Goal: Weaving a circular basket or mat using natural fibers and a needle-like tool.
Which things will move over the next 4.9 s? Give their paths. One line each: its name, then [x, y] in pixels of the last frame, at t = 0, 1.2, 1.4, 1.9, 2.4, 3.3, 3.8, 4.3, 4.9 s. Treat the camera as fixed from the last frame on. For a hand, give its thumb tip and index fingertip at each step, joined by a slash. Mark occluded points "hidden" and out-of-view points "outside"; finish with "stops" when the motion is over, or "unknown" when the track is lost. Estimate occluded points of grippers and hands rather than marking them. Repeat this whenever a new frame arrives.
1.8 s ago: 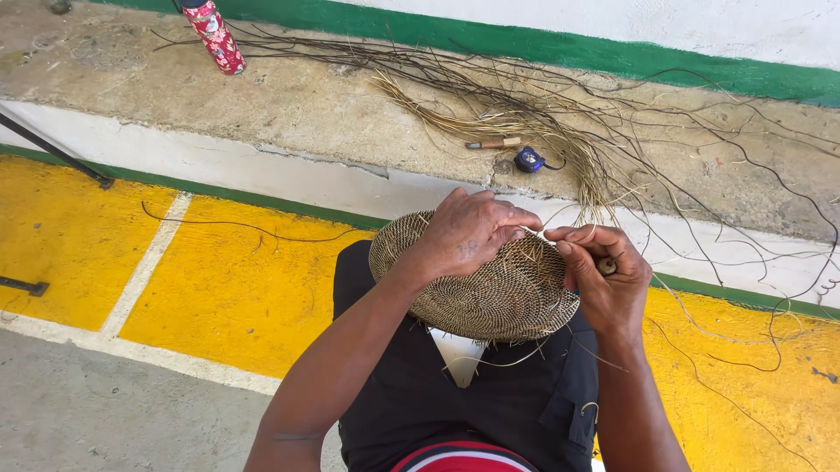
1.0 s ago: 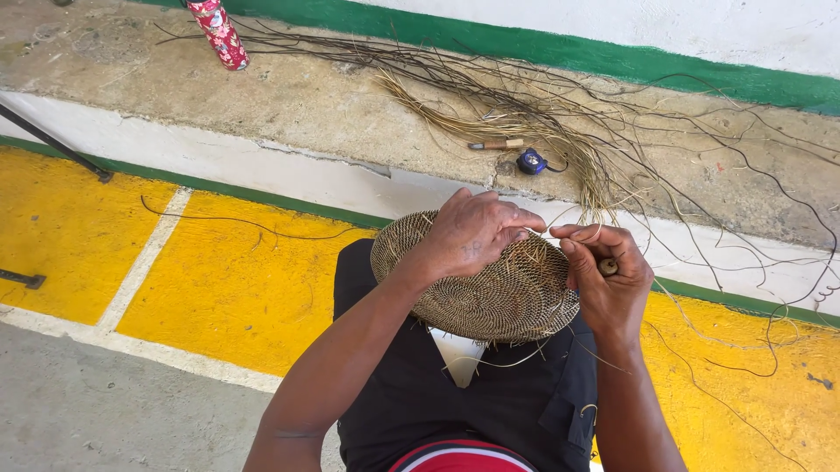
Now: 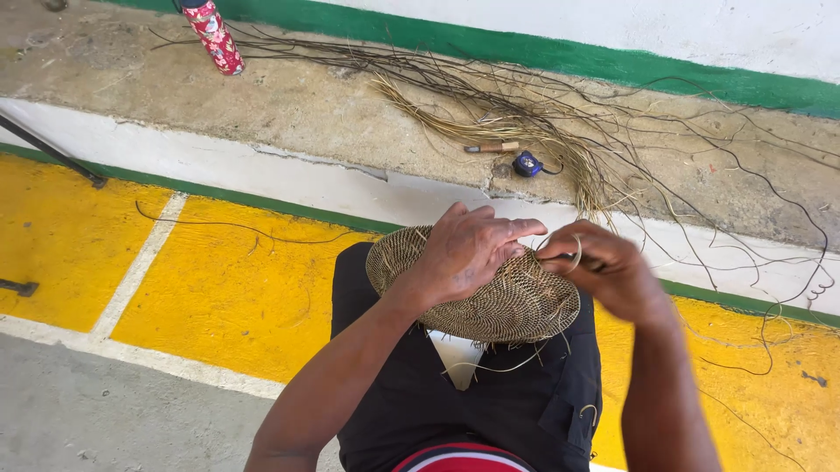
blue-handled awl: [589, 262] [593, 264] [594, 264] [585, 274] [580, 273] [555, 263] [556, 245] [559, 237] [563, 225]
pale weaving fiber strand: [576, 249] [561, 222] [559, 217] [530, 242] [531, 241] [560, 238] [548, 263] [528, 240] [535, 203]
left hand: [524, 250]/[543, 227] [515, 249]/[533, 255] [511, 239]/[517, 214] [514, 246]/[523, 239] [513, 245]/[526, 236] [511, 250]/[529, 234] [507, 265]/[539, 241] [510, 261]/[528, 253] [509, 254]/[527, 234]
right hand: [552, 270]/[544, 256] [522, 164]/[524, 186] [632, 197]/[622, 195] [546, 262]/[547, 251] [542, 255]/[545, 249] [526, 259]/[531, 248] [528, 260]/[514, 252] [532, 227]/[522, 233] [558, 158]/[549, 176]

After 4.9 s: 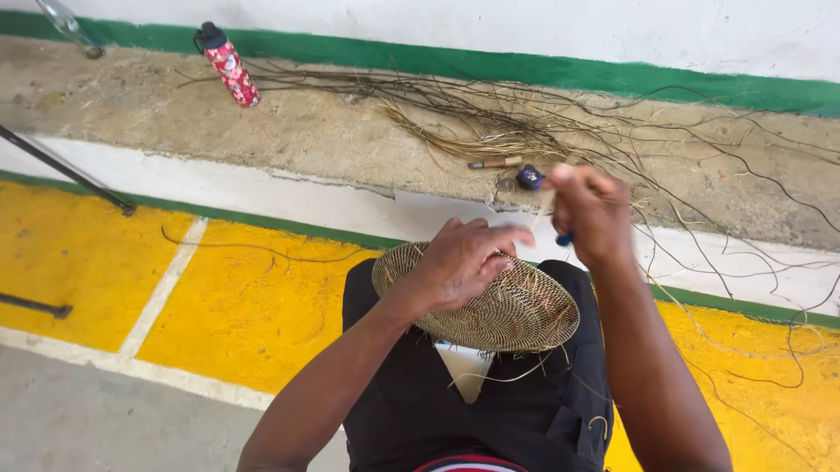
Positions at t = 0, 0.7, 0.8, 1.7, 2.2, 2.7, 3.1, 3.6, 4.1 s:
round woven fiber plate: [476, 296] [472, 294] [471, 294] [470, 295] [470, 298] [473, 306] [478, 301] [477, 297] [474, 265]
blue-handled awl: [566, 237] [577, 281] [576, 282] [572, 281] [577, 266] [548, 277] [554, 287] [559, 299] [565, 309]
pale weaving fiber strand: [538, 216] [540, 237] [540, 236] [541, 237] [539, 256] [517, 220] [505, 233] [503, 222] [445, 185]
left hand: [513, 265]/[529, 245] [511, 260]/[523, 246] [511, 260]/[523, 246] [511, 261]/[523, 247] [505, 266]/[525, 245] [503, 279]/[522, 268] [504, 276]/[520, 268] [504, 270]/[518, 262] [436, 227]/[428, 219]
right hand: [558, 173]/[550, 191] [542, 271]/[543, 260] [543, 272]/[544, 262] [540, 266]/[545, 257] [547, 272]/[541, 264] [523, 240]/[508, 224] [508, 206]/[530, 227] [501, 210]/[521, 226] [571, 287]/[583, 265]

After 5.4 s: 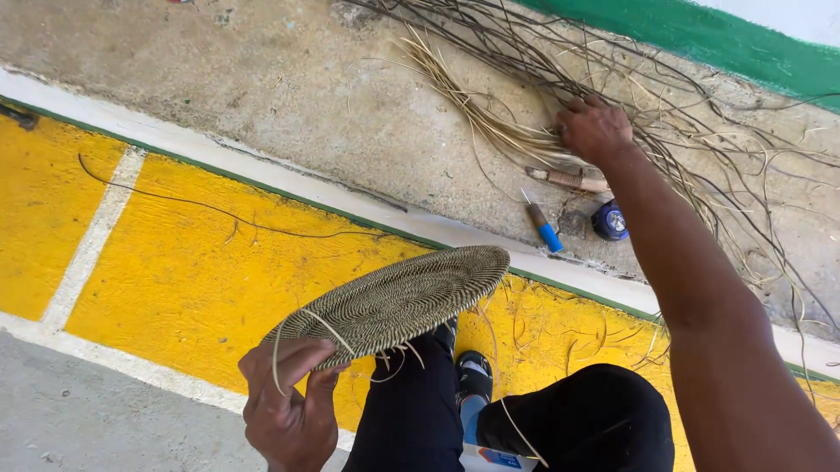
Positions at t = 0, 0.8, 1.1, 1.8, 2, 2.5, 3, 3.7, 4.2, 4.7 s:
round woven fiber plate: [387, 304] [375, 318] [393, 320] outside outside outside outside [539, 408] [541, 411] [551, 428]
blue-handled awl: [542, 224] [542, 224] [549, 223] outside stops
small metal nippers: hidden [682, 52] [662, 188] outside outside outside outside outside outside outside
pale weaving fiber strand: [302, 315] [293, 310] [272, 311] outside outside outside outside outside outside outside
left hand: [341, 356]/[324, 348] [332, 361]/[315, 354] [330, 369]/[308, 362] outside outside outside outside/[378, 455] [456, 471]/[458, 444] outside/[463, 444] outside/[482, 470]
right hand: [566, 131]/[560, 120] [688, 50]/[696, 41] [532, 213]/[555, 203] outside outside outside outside outside outside outside

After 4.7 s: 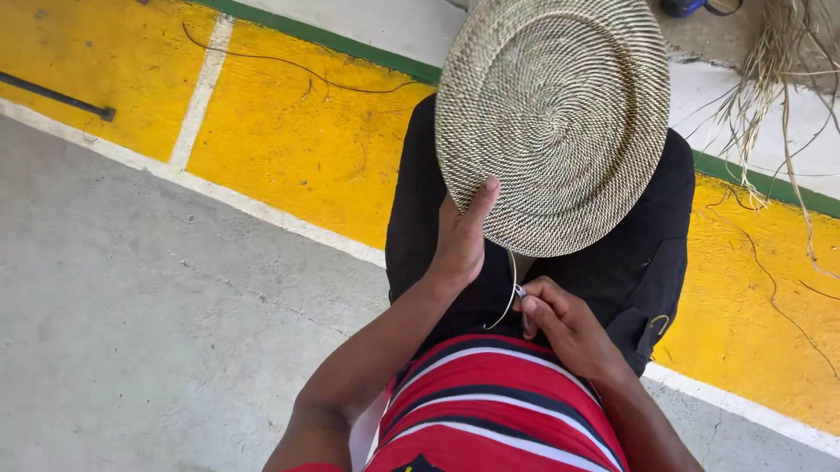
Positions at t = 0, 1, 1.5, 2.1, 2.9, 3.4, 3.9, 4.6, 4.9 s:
round woven fiber plate: [554, 122] [543, 131] [539, 131] [542, 127] [581, 163] [585, 172] [582, 171] [586, 166] [586, 165]
small metal nippers: [522, 300] [520, 275] [519, 272] [512, 276] [492, 253] [488, 247] [480, 256] stops
pale weaving fiber strand: [509, 292] [511, 303] [484, 291] hidden hidden hidden hidden hidden hidden
left hand: [487, 184]/[497, 180] [492, 180]/[498, 166] [489, 184]/[495, 171] [473, 181]/[485, 172] [447, 197]/[453, 219] [453, 208]/[473, 228] [449, 201]/[457, 231] [451, 207]/[457, 236] [449, 208]/[462, 240]
right hand: [530, 296]/[517, 304] [525, 268]/[509, 278] [518, 261]/[505, 281] [515, 268]/[505, 289] [494, 244]/[479, 256] [491, 237]/[475, 260] [481, 249]/[468, 266] [485, 238]/[470, 266] [488, 239]/[471, 268]

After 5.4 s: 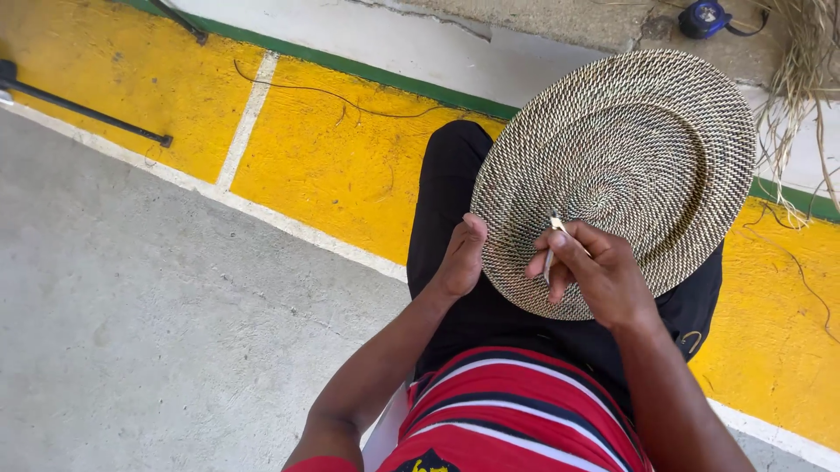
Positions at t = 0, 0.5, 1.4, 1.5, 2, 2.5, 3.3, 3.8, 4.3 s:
round woven fiber plate: [612, 187] [622, 203] [617, 205] [615, 204] [614, 210] [610, 209] [606, 202] [614, 151] [603, 154]
small metal nippers: [555, 240] [543, 230] [556, 218] [557, 215] [538, 195] [506, 225] [529, 262] [542, 305] [534, 297]
left hand: [469, 221]/[497, 247] [478, 230]/[480, 259] [475, 230]/[478, 258] [473, 227]/[472, 255] [481, 235]/[479, 259] [480, 237]/[509, 249] [495, 267]/[530, 239] [500, 190]/[519, 192] [508, 190]/[527, 188]
right hand: [563, 226]/[542, 242] [541, 219]/[527, 238] [563, 209]/[540, 231] [563, 206]/[542, 230] [540, 183]/[525, 205] [506, 216]/[496, 241] [520, 255]/[524, 281] [544, 304]/[532, 317] [538, 291]/[525, 310]

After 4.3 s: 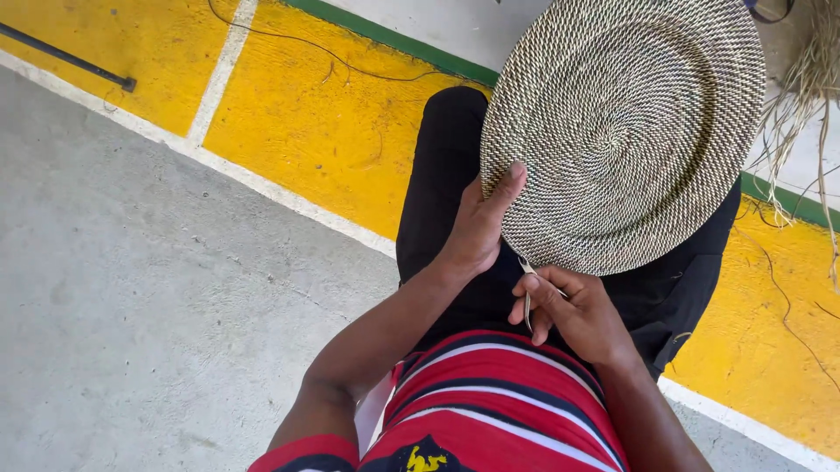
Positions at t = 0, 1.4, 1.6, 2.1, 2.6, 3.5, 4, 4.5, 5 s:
round woven fiber plate: [619, 135] [595, 142] [606, 145] [609, 146] [614, 153] [637, 160] stops
small metal nippers: [529, 282] [537, 274] [533, 273] [534, 270] [594, 255] [522, 260] [520, 261] [517, 265] [508, 261]
left hand: [513, 168]/[532, 166] [508, 167]/[526, 171] [512, 171]/[530, 176] [507, 172]/[532, 172] [496, 174]/[527, 168] [482, 189]/[535, 194] [481, 195]/[534, 200] [482, 194]/[534, 200] [477, 195]/[522, 221]
right hand: [534, 277]/[518, 294] [544, 264]/[526, 284] [540, 263]/[522, 282] [542, 256]/[523, 282] [603, 247]/[576, 261] [526, 249]/[506, 269] [529, 248]/[507, 270] [528, 246]/[505, 275] [511, 253]/[491, 276]

